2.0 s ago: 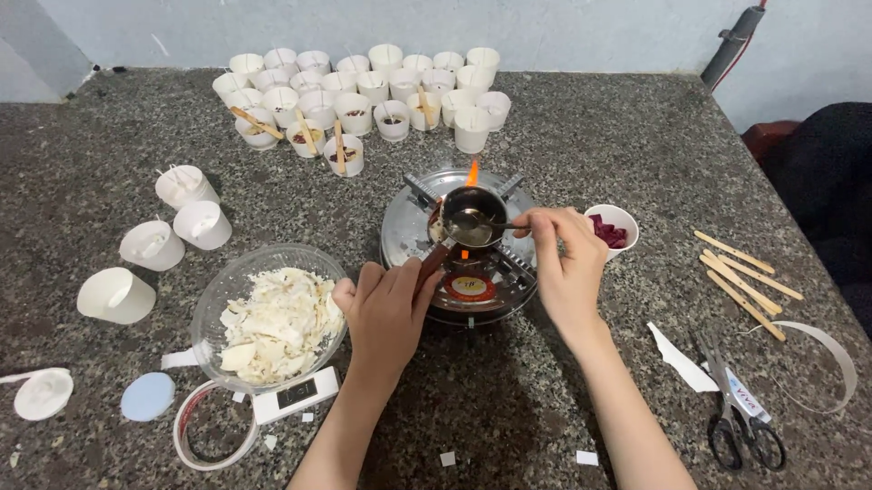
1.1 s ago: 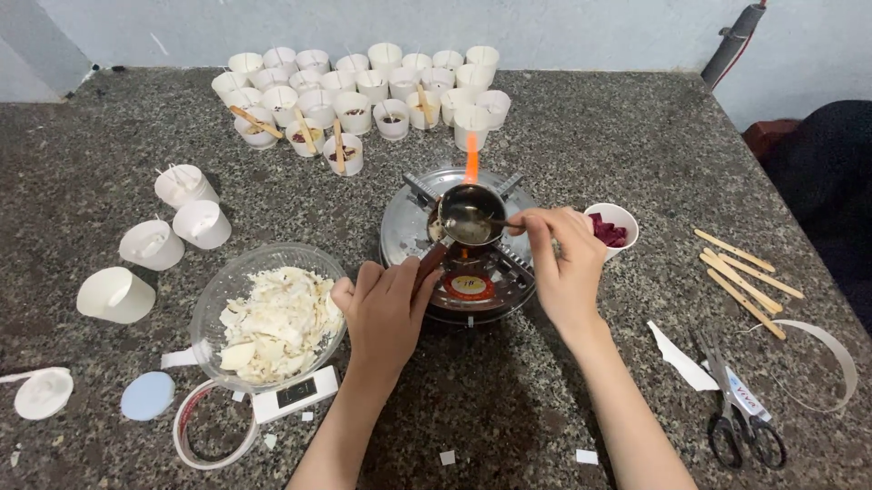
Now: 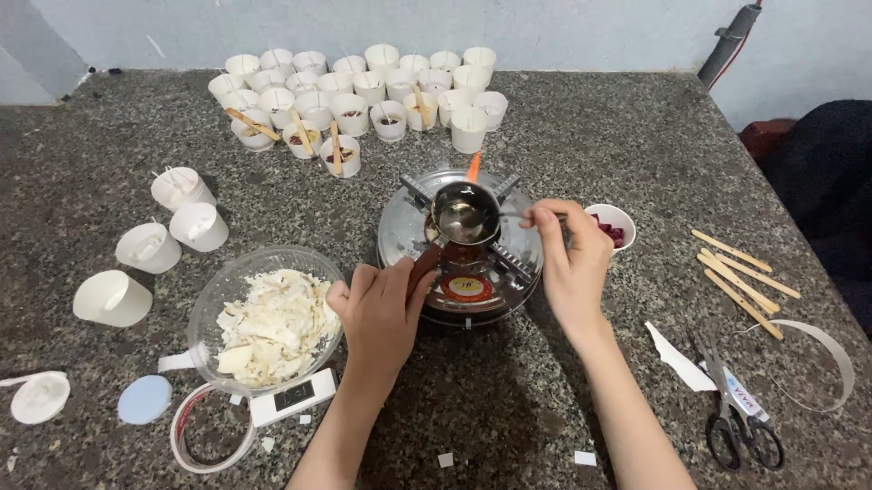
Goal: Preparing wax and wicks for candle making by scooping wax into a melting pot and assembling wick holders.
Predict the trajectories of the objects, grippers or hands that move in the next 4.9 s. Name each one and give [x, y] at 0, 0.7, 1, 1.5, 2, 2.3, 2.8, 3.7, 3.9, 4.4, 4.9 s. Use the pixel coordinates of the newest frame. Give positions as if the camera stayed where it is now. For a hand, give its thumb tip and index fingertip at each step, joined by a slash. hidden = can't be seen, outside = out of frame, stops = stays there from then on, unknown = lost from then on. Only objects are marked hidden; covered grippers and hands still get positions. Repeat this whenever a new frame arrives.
metal spoon: [495, 214] [488, 219] [498, 212] [500, 217] [502, 230] [488, 209] [495, 211] [485, 222] [499, 232] [494, 216] [500, 222]
right hand: [543, 204]/[525, 211] [529, 208]/[511, 222] [544, 203]/[521, 217] [542, 218]/[523, 224] [552, 205]/[527, 224] [529, 204]/[513, 203] [544, 210]/[520, 211] [520, 212]/[501, 225] [539, 206]/[519, 217] [542, 205]/[518, 219] [549, 199]/[523, 214]

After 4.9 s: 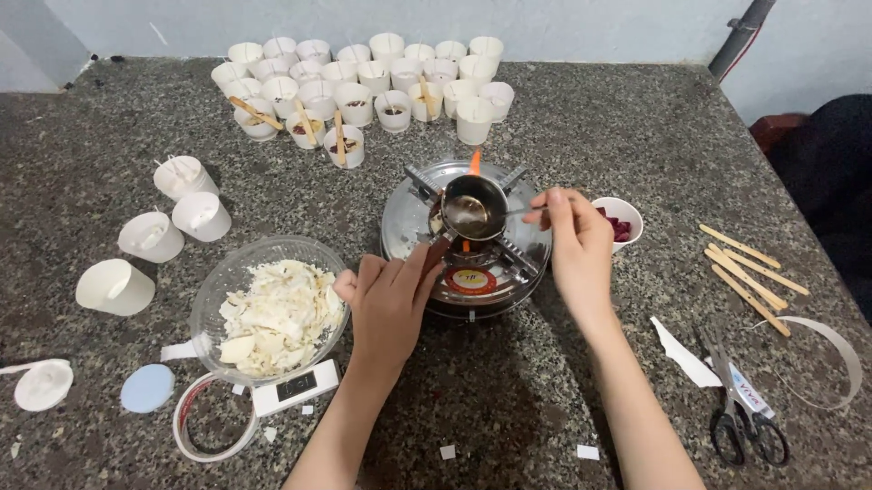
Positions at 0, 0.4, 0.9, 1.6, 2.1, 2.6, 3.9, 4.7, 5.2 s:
small dark fragrance bottle: hidden hidden hidden hidden [582, 274] [575, 274] [500, 196] [583, 285] hidden
left hand: [438, 266]/[425, 243] [442, 266]/[425, 247] [442, 263]/[426, 245] [441, 263]/[423, 245] [441, 271]/[428, 255] [436, 271]/[419, 258] stops
right hand: [558, 191]/[531, 206] [543, 196]/[524, 206] [551, 201]/[530, 219] [535, 196]/[515, 206] [692, 229]/[634, 217] [565, 282]/[590, 281] [489, 205]/[504, 186] [560, 305]/[590, 271] [534, 213]/[521, 204]

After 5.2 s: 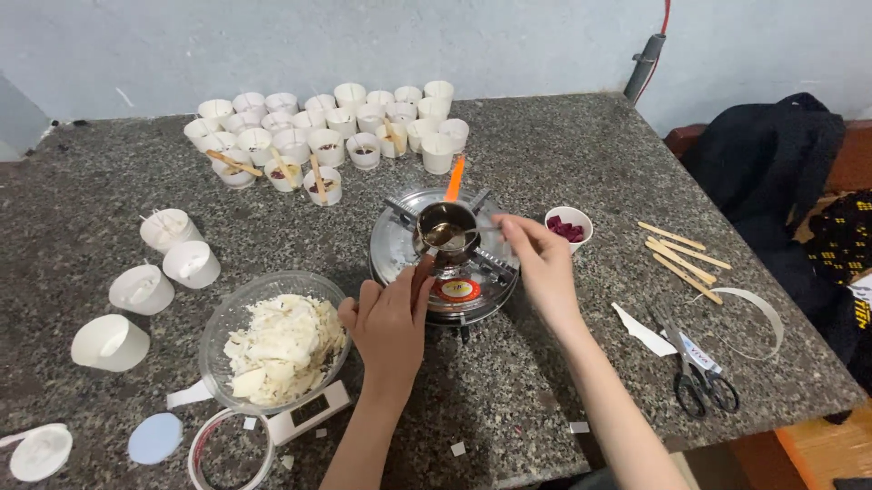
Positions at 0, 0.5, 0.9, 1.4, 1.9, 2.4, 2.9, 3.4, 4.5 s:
small metal melting pot with wooden handle: [446, 231] [446, 234] [448, 234] [446, 238] [518, 241] [661, 353] [621, 326] [600, 324] [600, 324]
metal spoon: [476, 230] [475, 225] [472, 225] [467, 230] [631, 332] stops
black-handled scissors: [694, 372] [694, 372] [694, 372] [694, 372] [694, 372] [694, 372] [694, 372] [691, 375] [476, 269]
left hand: [431, 281]/[411, 277] [430, 281]/[411, 277] [429, 282]/[411, 277] [429, 281]/[408, 274] [478, 273]/[456, 275] [606, 401]/[596, 371] [593, 413]/[567, 359] [573, 408]/[559, 382] [567, 409]/[558, 391]
right hand: [505, 222]/[493, 216] [509, 208]/[494, 215] [500, 212]/[484, 219] [484, 232]/[482, 227] [561, 326]/[541, 319] [607, 388]/[592, 379] [630, 379]/[620, 363] [695, 396]/[716, 399] [467, 288]/[521, 290]

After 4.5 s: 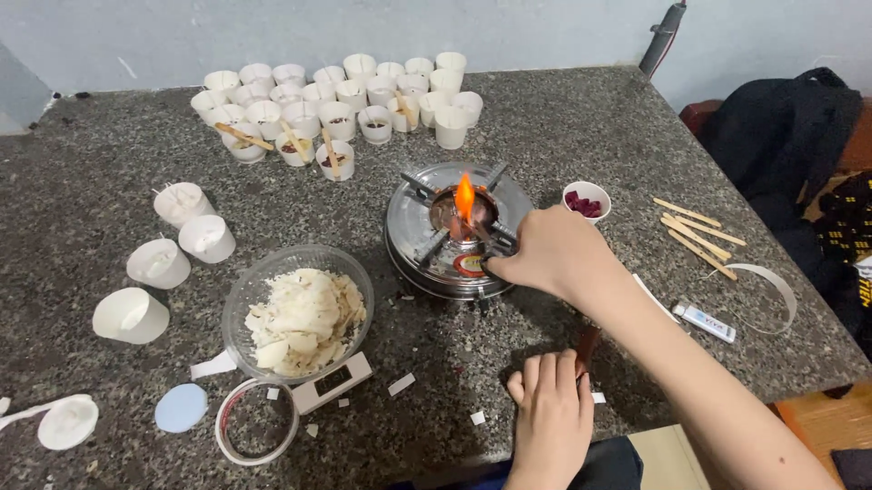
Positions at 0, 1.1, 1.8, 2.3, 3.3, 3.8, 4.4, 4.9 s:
black-handled scissors: [499, 242] [490, 244] [509, 241] [744, 303] stops
white paper cup with wick: [207, 238] [207, 238] [207, 238] [207, 238] [207, 238] [207, 238] [178, 254] [433, 351]
left hand: [587, 380]/[579, 362] [587, 381]/[578, 359] [595, 384]/[583, 366] [602, 399]/[584, 367] [493, 371]/[496, 370] [116, 312]/[96, 315] [201, 243]/[185, 231] [399, 399]/[437, 375]
right hand: [491, 261]/[545, 264] [478, 264]/[528, 255] [500, 258]/[558, 271] [740, 322]/[752, 330] [767, 348]/[763, 344] [733, 354]/[744, 346] [729, 359]/[747, 352] [744, 358]/[755, 360]

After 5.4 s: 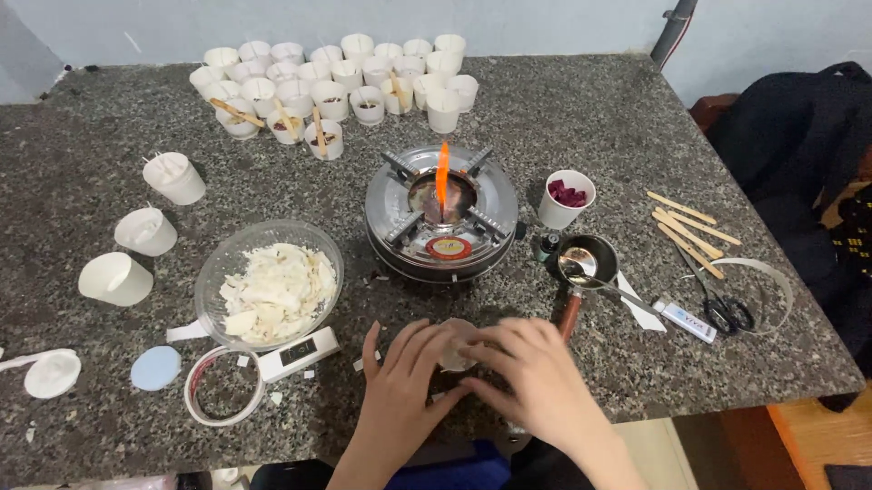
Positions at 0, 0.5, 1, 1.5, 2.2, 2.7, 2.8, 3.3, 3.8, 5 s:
wooden popsicle stick: [691, 250] [691, 250] [691, 250] [691, 250] [691, 250] [685, 250] [695, 261] [506, 334] [463, 343] [464, 341]
left hand: [468, 381]/[453, 335] [478, 383]/[457, 340] [474, 358]/[474, 346] [477, 366]/[475, 356] [464, 355]/[462, 349] [466, 354]/[462, 352] [464, 354]/[460, 350] [462, 348]/[455, 351] [458, 350]/[455, 346] [455, 346]/[453, 338]
right hand: [462, 383]/[461, 349] [488, 333]/[476, 339] [477, 343]/[478, 340] [477, 354]/[481, 348] [596, 286]/[566, 297] [710, 269]/[713, 268] [716, 260]/[720, 267] [531, 377]/[520, 376] [477, 367]/[479, 389] [480, 364]/[493, 379]

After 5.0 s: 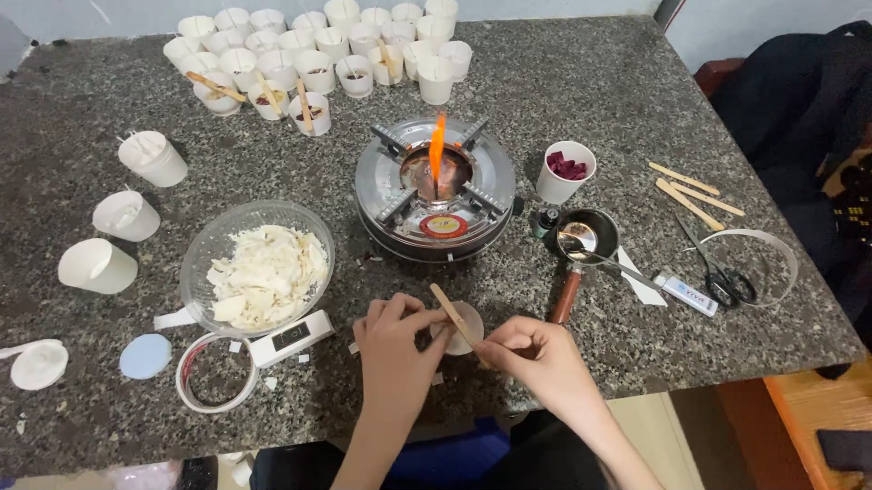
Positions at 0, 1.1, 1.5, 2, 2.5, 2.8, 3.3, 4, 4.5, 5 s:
small metal melting pot with wooden handle: [586, 238] [586, 238] [586, 238] [586, 238] [586, 238] [586, 238] [579, 261] [569, 347] [565, 335] [514, 300]
metal spoon: [619, 267] [619, 267] [619, 267] [619, 267] [619, 267] [619, 267] [619, 267] hidden hidden [468, 304]
wooden popsicle stick: [459, 323] [466, 320] [466, 319] [469, 318] [487, 319] stops
left hand: [450, 328]/[449, 319] [464, 334]/[463, 325] [464, 335]/[465, 335] [468, 335]/[463, 324] [462, 382]/[432, 346] [436, 374]/[412, 369] [509, 322]/[528, 299] [609, 319]/[629, 304] [608, 287]/[579, 309] [440, 314]/[443, 306]
right hand: [476, 346]/[490, 361] [486, 348]/[496, 361] [486, 349]/[496, 364] [487, 349]/[494, 361] [500, 342]/[491, 363] [558, 294]/[573, 312] [576, 327]/[577, 348] [565, 379]/[574, 390] [565, 371]/[572, 386] [544, 379]/[556, 383]

